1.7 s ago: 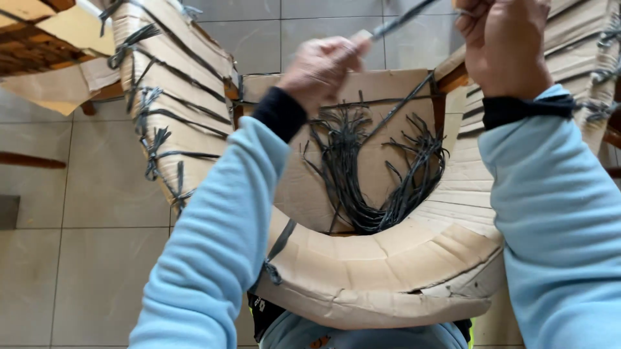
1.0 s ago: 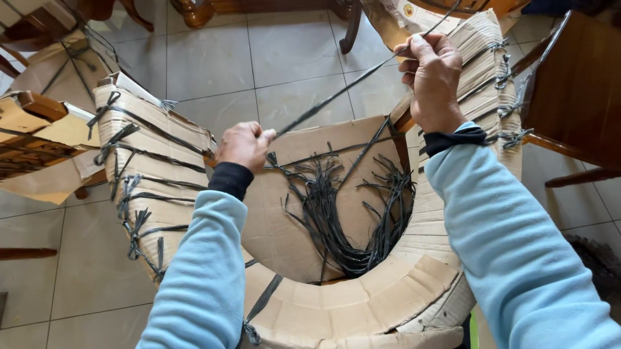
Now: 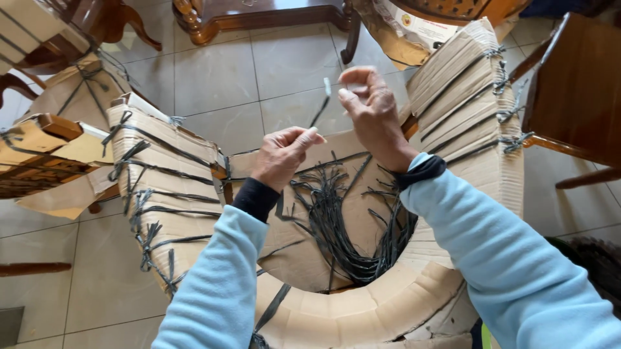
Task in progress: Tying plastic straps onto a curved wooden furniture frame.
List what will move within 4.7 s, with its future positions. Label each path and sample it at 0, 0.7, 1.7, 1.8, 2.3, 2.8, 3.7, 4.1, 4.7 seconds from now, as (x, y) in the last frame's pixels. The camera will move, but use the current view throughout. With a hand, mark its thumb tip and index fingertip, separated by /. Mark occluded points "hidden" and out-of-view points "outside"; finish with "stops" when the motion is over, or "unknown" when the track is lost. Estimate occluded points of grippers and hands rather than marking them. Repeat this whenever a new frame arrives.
dark plastic strap: (283, 179) (290, 190) (288, 194) (291, 190) (286, 199) (343, 199) (433, 212) (512, 203) (500, 160)
left hand: (318, 130)/(322, 138) (306, 134)/(305, 130) (300, 137)/(301, 137) (297, 141)/(298, 141) (307, 167)/(304, 168) (352, 202)/(350, 200) (376, 205)/(361, 210) (500, 164)/(489, 172) (486, 169)/(494, 151)
right hand: (340, 92)/(338, 81) (326, 115)/(335, 121) (360, 94)/(364, 107) (369, 93)/(370, 105) (581, 171)/(571, 176) (427, 240)/(420, 236) (488, 211)/(480, 212) (533, 185)/(529, 187) (520, 161)/(524, 161)

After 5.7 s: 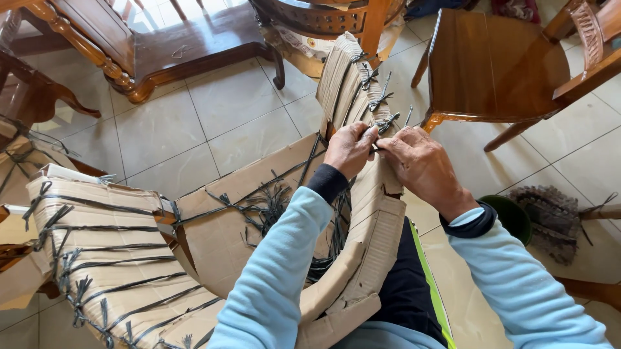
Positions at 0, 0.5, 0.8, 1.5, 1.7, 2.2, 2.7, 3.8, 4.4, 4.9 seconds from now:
dark plastic strap: (375, 146) (385, 146) (383, 145) (386, 147) (386, 150) (398, 147) (397, 142) (391, 143) stops
left hand: (378, 128)/(378, 139) (386, 137)/(374, 147) (389, 157)/(375, 157) (375, 149)/(373, 164) (371, 150)/(367, 164) (400, 151)/(403, 139) (397, 150)/(400, 145) (382, 154)/(393, 114) (388, 153)/(387, 145) (382, 155)/(374, 147)
right hand: (380, 151)/(379, 144) (392, 140)/(389, 155) (386, 140)/(384, 153) (399, 142)/(397, 146) (418, 145)/(418, 153) (433, 137)/(434, 144) (402, 133)/(396, 138) (393, 142)/(391, 140) (394, 138)/(390, 146) (398, 134)/(399, 142)

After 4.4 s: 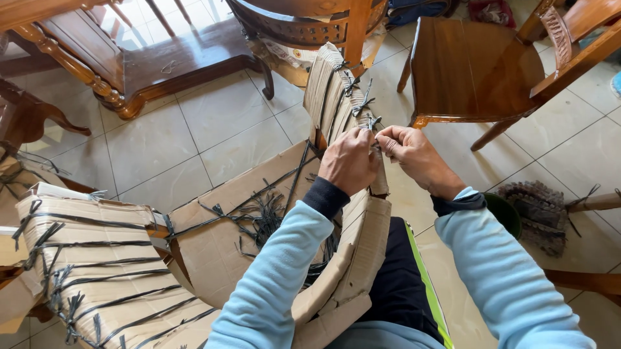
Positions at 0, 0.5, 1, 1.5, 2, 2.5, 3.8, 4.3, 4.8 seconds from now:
dark plastic strap: (375, 145) (372, 144) (366, 164) stops
dark plastic strap: hidden hidden hidden hidden hidden (202, 222) (217, 162) (196, 234) (200, 246)
left hand: (372, 152)/(371, 145) (367, 154)/(359, 146) (338, 167)/(326, 145) (192, 193)/(190, 193) (189, 186)/(182, 186) (138, 194)/(160, 164) (181, 185)/(174, 180) (198, 177)/(208, 180) (218, 183)/(219, 183)
right hand: (377, 137)/(374, 145) (381, 133)/(382, 141) (394, 119)/(394, 117) (216, 224)/(223, 223) (265, 264)/(271, 262) (185, 196)/(193, 197) (238, 105)/(238, 109) (196, 158)/(202, 162) (208, 179)/(212, 181)

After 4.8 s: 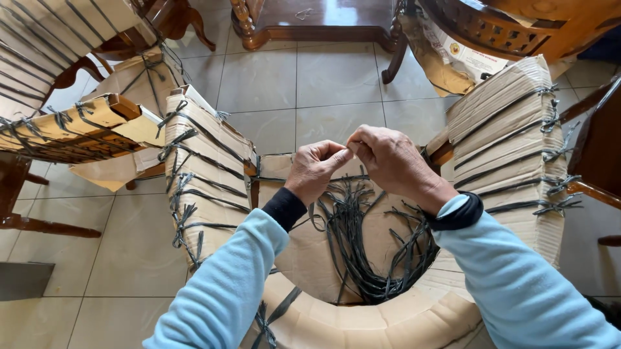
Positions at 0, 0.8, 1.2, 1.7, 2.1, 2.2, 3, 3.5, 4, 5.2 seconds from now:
dark plastic strap: (313, 206) (313, 205) (310, 207) (316, 203) (345, 169) (345, 166) (332, 236) (397, 226) (436, 241) (556, 228)
left hand: (356, 152)/(355, 152) (352, 146)/(351, 147) (348, 147)/(348, 147) (348, 144)/(348, 144) (356, 152)/(356, 150) (352, 156)/(353, 152) (353, 196)/(352, 195) (423, 228)/(423, 232) (420, 248)/(411, 247) (544, 238)/(559, 226)
right hand: (353, 145)/(354, 148) (355, 128)/(360, 155) (357, 131)/(361, 140) (372, 106)/(375, 142) (381, 103)/(379, 140) (384, 112)/(383, 144) (580, 259)/(564, 265) (451, 263)/(446, 252) (438, 254)/(436, 239) (577, 233)/(572, 238)

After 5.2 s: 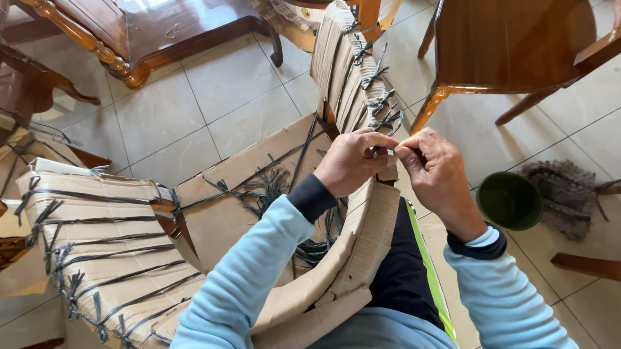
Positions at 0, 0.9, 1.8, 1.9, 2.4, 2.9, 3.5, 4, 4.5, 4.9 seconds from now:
dark plastic strap: (390, 147) (382, 148) (370, 152) (373, 154) (382, 154) (394, 153) (384, 149) stops
left hand: (391, 159)/(398, 145) (378, 141)/(381, 140) (367, 129)/(360, 136) (380, 148)/(366, 150) (369, 155)/(361, 161) (389, 149)/(390, 153) (393, 156)/(391, 152) (383, 140)/(380, 128) (385, 156)/(375, 111) (383, 154)/(380, 125)
right hand: (397, 146)/(399, 152) (386, 150)/(396, 137) (384, 145)/(383, 152) (384, 145)/(382, 156) (397, 144)/(396, 151) (446, 156)/(445, 167) (398, 133)/(385, 126) (390, 147)/(392, 145) (393, 140)/(399, 138) (388, 146)/(384, 142)

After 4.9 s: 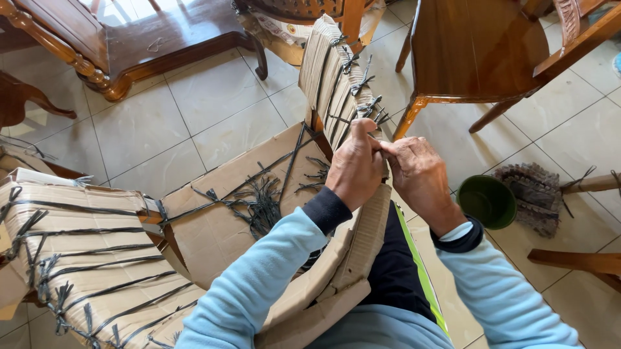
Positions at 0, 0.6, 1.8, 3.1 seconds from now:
dark plastic strap: (380, 148) (387, 153) (363, 164) (363, 164)
left hand: (378, 157)/(376, 128) (380, 156)/(381, 151) (318, 138)/(314, 148) (251, 140)/(242, 142)
right hand: (383, 149)/(380, 145) (390, 143)/(387, 152) (389, 150)/(392, 153) (333, 170)/(331, 158)

